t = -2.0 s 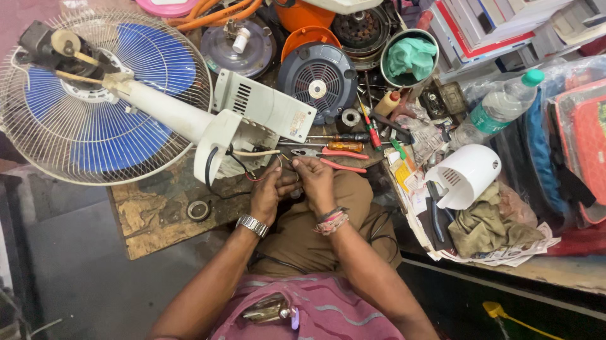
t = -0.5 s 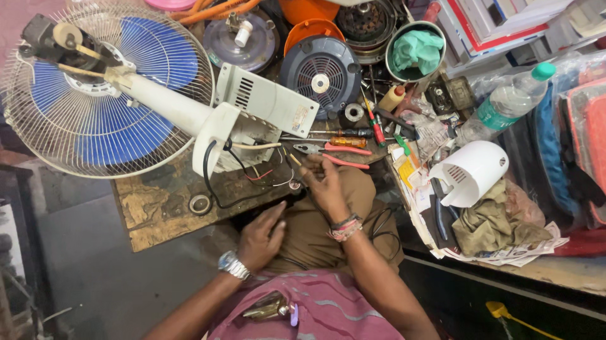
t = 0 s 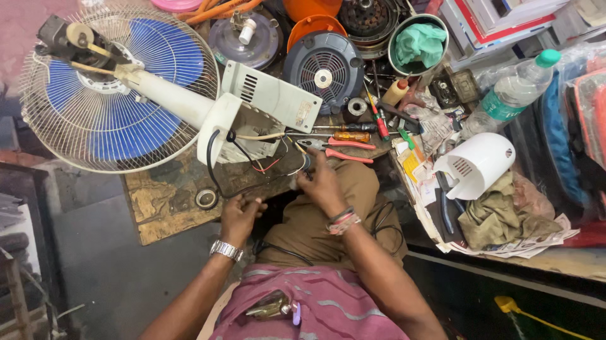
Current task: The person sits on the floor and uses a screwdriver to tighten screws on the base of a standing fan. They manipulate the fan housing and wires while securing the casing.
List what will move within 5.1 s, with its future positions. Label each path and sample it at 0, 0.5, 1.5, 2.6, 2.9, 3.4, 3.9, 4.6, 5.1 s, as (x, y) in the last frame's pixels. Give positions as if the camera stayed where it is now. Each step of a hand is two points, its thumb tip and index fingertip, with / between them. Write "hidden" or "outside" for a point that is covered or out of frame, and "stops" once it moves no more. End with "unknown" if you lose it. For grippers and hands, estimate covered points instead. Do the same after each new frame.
black power cord: (228, 197) (216, 204) (244, 214) (208, 151) (183, 148) (194, 148) (200, 151) (203, 152) (205, 153)
small cylindrical capacitor with wires: (308, 162) (268, 135) (286, 180) hidden hidden (294, 170) (294, 171) (257, 125) (250, 133)
left hand: (259, 198)/(258, 193) (239, 180)/(236, 163) (274, 200)/(271, 191) (216, 146)/(207, 135) (196, 142)/(190, 143) (200, 148)/(191, 150) (205, 154)/(195, 156) (209, 158)/(200, 160) (211, 161)/(201, 162)
right hand: (298, 173)/(312, 149) (281, 143)/(278, 135) (320, 184)/(321, 174) (240, 153)/(242, 141) (244, 144)/(243, 137) (291, 182)/(300, 162) (289, 170)/(290, 170) (274, 129)/(271, 125) (245, 148)/(248, 151)

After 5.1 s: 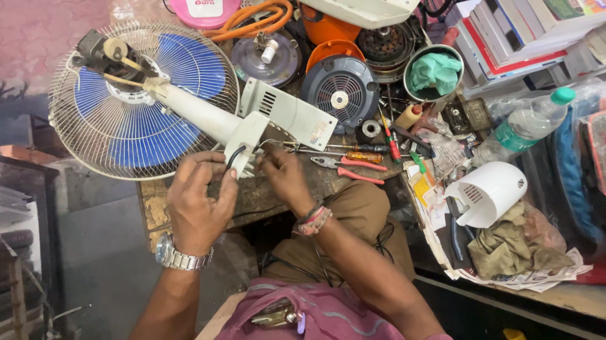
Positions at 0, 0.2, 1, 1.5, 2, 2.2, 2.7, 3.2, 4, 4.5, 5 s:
white fan with blue blades: (181, 102) (180, 102) (187, 103) (188, 100) (191, 101) (190, 101) stops
white vented base cover plate: (288, 113) (288, 113) (288, 113) (296, 111) (300, 108) (301, 111) (337, 99) (335, 126) (337, 120) (330, 119) (331, 120)
black power cord: (228, 164) (232, 163) (236, 154) (271, 181) stops
left hand: (230, 172)/(221, 172) (230, 171)/(220, 172) (218, 157)/(220, 149) (244, 162)/(226, 134) (255, 167)/(231, 133) (255, 166)/(231, 133) (259, 153)/(237, 118) (262, 145)/(238, 117) (305, 174)/(291, 151) (304, 167)/(281, 141) (294, 183)/(285, 160)
right hand: (260, 159)/(262, 163) (254, 175)/(246, 161) (331, 184)/(331, 173) (313, 151)/(314, 118) (319, 148)/(323, 115) (324, 144)/(322, 114) (332, 152)/(365, 121) (323, 180)/(353, 135) (323, 173)/(354, 133) stops

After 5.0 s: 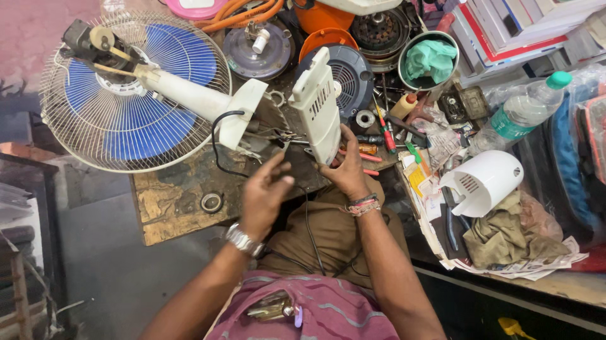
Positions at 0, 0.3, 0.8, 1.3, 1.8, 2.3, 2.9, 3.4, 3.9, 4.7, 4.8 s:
white vented base cover plate: (318, 108) (310, 112) (273, 131) (267, 129) (268, 132) (269, 130) (270, 133) (270, 132) (268, 135) stops
left hand: (285, 174)/(275, 152) (174, 157)/(178, 153) (264, 145)/(232, 94) (249, 135)/(227, 103) (262, 159)/(222, 140) (264, 161)/(236, 143) (274, 156)/(255, 150) (278, 153)/(261, 148) (276, 157)/(264, 151) stops
right hand: (316, 166)/(342, 125) (311, 168)/(341, 124) (279, 176)/(301, 125) (268, 173)/(290, 119) (272, 171)/(293, 119) (273, 169)/(296, 118) (281, 170)/(297, 122) (299, 148)/(302, 137) (294, 142)/(293, 133) (292, 139)/(288, 135) (294, 140)/(291, 138)

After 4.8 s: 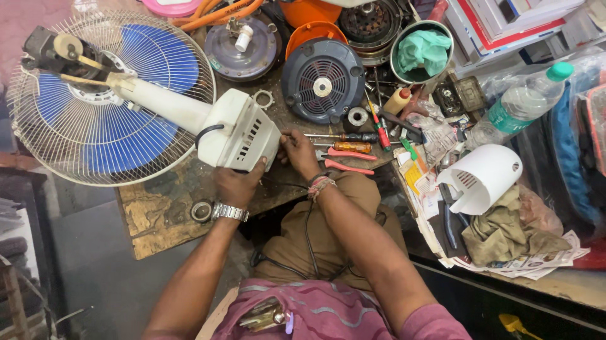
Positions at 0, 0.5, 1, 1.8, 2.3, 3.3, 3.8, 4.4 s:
amber-handled screwdriver: (337, 145) (337, 145) (337, 145) (337, 145) (337, 145) (347, 152) (374, 169) (380, 190)
left hand: (264, 161)/(251, 156) (267, 156)/(250, 151) (270, 155)/(256, 148) (268, 158)/(255, 152) (268, 156)/(252, 149) (265, 200)/(227, 182) (314, 175)/(314, 168) (320, 134)/(320, 137)
right hand: (282, 138)/(280, 135) (290, 144)/(290, 133) (330, 150)/(331, 146) (318, 138)/(317, 135) (314, 141)/(311, 138) (358, 149)/(359, 140) (384, 170)/(391, 158) (384, 206)/(394, 195)

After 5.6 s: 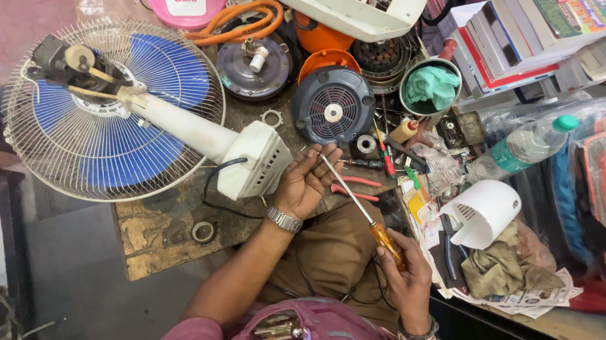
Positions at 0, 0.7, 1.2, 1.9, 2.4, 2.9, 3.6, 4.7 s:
white fan with blue blades: (161, 113) (161, 113) (161, 113) (161, 113) (161, 113) (150, 102) stops
white vented base cover plate: (271, 165) (271, 165) (271, 165) (271, 165) (271, 165) (257, 155) (260, 154) (262, 158)
amber-handled screwdriver: (373, 225) (353, 197) (338, 182) (343, 162) (342, 158) (337, 163) (340, 151) (338, 153)
left hand: (311, 155)/(317, 149) (272, 135)/(282, 126) (256, 132)/(267, 121) (285, 132)/(288, 132) (246, 143)/(207, 102) (243, 133)/(218, 103) stops
right hand: (381, 250)/(391, 231) (370, 216)/(366, 202) (356, 202)/(356, 187) (384, 183)/(379, 172) (389, 163)/(373, 162) (362, 173)/(370, 159) (357, 160)/(361, 149) (348, 164)/(353, 152)

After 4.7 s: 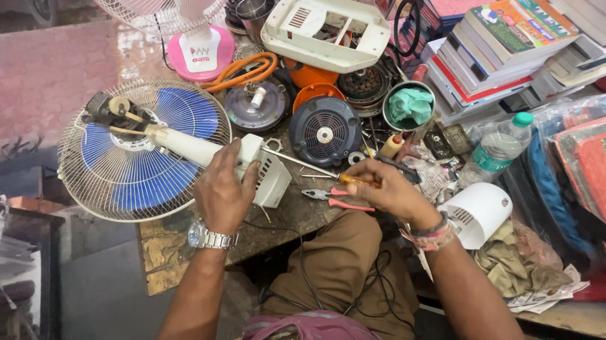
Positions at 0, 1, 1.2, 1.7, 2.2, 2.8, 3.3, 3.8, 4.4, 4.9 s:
amber-handled screwdriver: (340, 177) (340, 177) (343, 175) (342, 177) (340, 175) (341, 176) (332, 190) (339, 179) (327, 194) (326, 191)
left hand: (257, 161)/(237, 138) (257, 167)/(240, 136) (255, 173)/(240, 139) (252, 179)/(239, 139) (252, 176)/(239, 139) (255, 174)/(238, 135) (250, 185)/(220, 143) (248, 183)/(226, 146) (245, 180)/(223, 142) (243, 177)/(223, 144)
right hand: (349, 185)/(354, 175) (354, 182)/(352, 178) (351, 191)/(362, 175) (352, 187)/(357, 177) (350, 181)/(345, 183) (350, 186)/(347, 182) (340, 202)/(340, 189) (345, 190)/(343, 186) (330, 207)/(333, 198) (332, 206)/(334, 196)

